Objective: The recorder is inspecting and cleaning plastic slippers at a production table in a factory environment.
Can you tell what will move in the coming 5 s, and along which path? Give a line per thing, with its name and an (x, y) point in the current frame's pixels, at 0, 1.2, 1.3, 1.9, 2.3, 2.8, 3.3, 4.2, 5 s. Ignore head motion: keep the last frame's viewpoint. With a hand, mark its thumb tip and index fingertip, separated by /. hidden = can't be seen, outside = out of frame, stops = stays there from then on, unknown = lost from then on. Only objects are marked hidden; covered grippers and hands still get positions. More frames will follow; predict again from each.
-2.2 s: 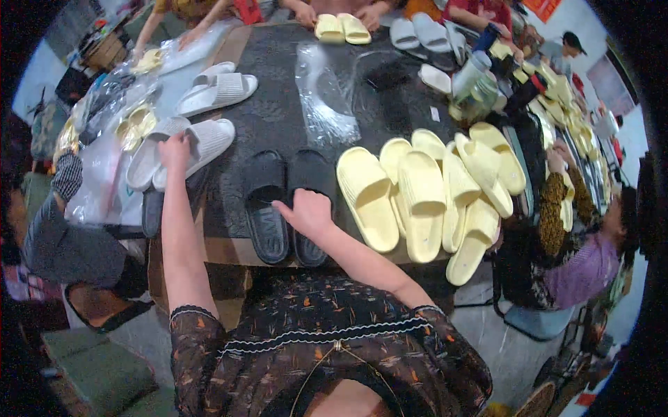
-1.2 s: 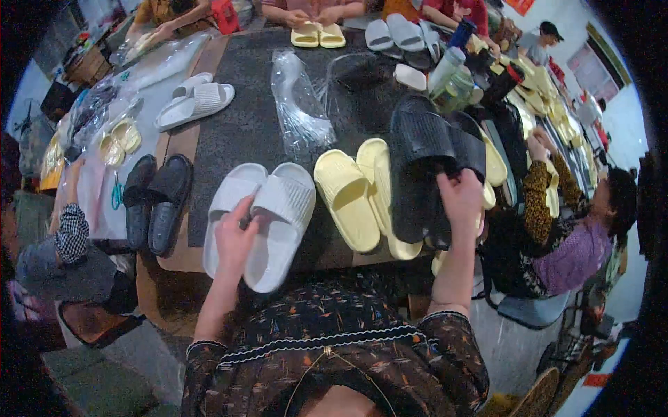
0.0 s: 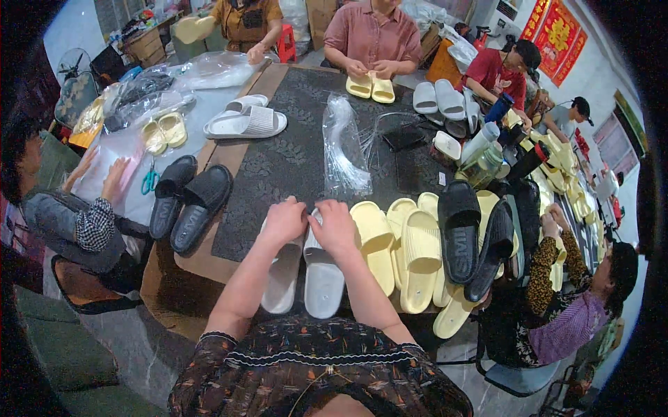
left hand: (303, 218)/(302, 212) (306, 212)/(305, 209) (306, 212)/(305, 208) (309, 213)/(309, 209) (310, 216)/(309, 213) (301, 208)/(300, 205) (293, 206)/(295, 204) (302, 215)/(300, 211) (306, 218)/(306, 216)
right hand: (311, 216)/(317, 206) (317, 218)/(321, 215) (315, 220)/(320, 216) (326, 212)/(326, 212) (325, 216)/(327, 217) (324, 311)/(331, 308) (423, 345)/(428, 350) (351, 302)/(356, 302) (316, 218)/(317, 214)

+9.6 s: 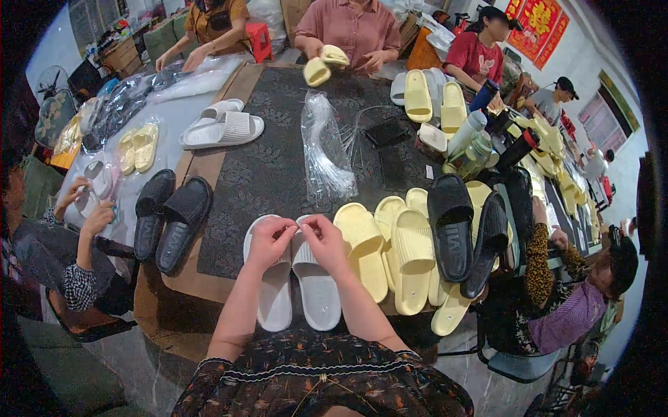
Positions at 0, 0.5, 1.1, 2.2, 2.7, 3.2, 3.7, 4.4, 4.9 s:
pair of light gray slippers: (294, 272) (296, 271) (295, 270) (296, 271) (296, 271) (297, 278) (301, 289) (393, 242) (487, 223)
pair of black slippers: (173, 221) (173, 221) (173, 221) (173, 221) (173, 221) (173, 221) (173, 221) (177, 210) (275, 247)
left hand: (293, 229)/(293, 225) (290, 224)/(290, 221) (291, 225)/(290, 222) (294, 228)/(295, 226) (286, 219)/(287, 219) (275, 212)/(277, 211) (276, 242)/(280, 239) (168, 207)/(169, 189) (255, 234)/(258, 217)
right hand: (305, 225)/(305, 224) (308, 223)/(309, 221) (315, 219)/(315, 218) (307, 224)/(306, 222) (310, 220)/(309, 218) (317, 233)/(321, 229) (299, 284)/(314, 282) (403, 265)/(415, 260) (497, 215)/(505, 217)

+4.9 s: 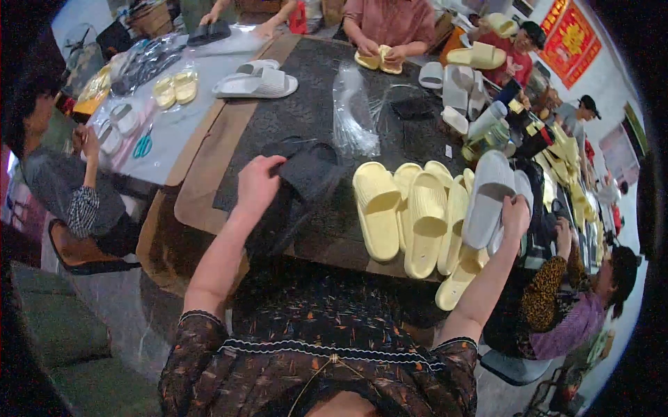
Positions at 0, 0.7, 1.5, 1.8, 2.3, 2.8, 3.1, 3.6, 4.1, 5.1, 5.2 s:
pair of black slippers: (292, 193) (304, 219) (304, 226) stops
left hand: (275, 176)/(281, 160) (317, 215)/(303, 189) (312, 164)/(310, 161) (314, 157)/(312, 155) (317, 160)/(314, 156) stops
right hand: (507, 195)/(514, 201) (353, 201)/(366, 180) (321, 167)/(328, 164) (323, 164)/(326, 165) (325, 162)/(327, 163) (328, 160)/(328, 160) (327, 162)/(328, 162) stops

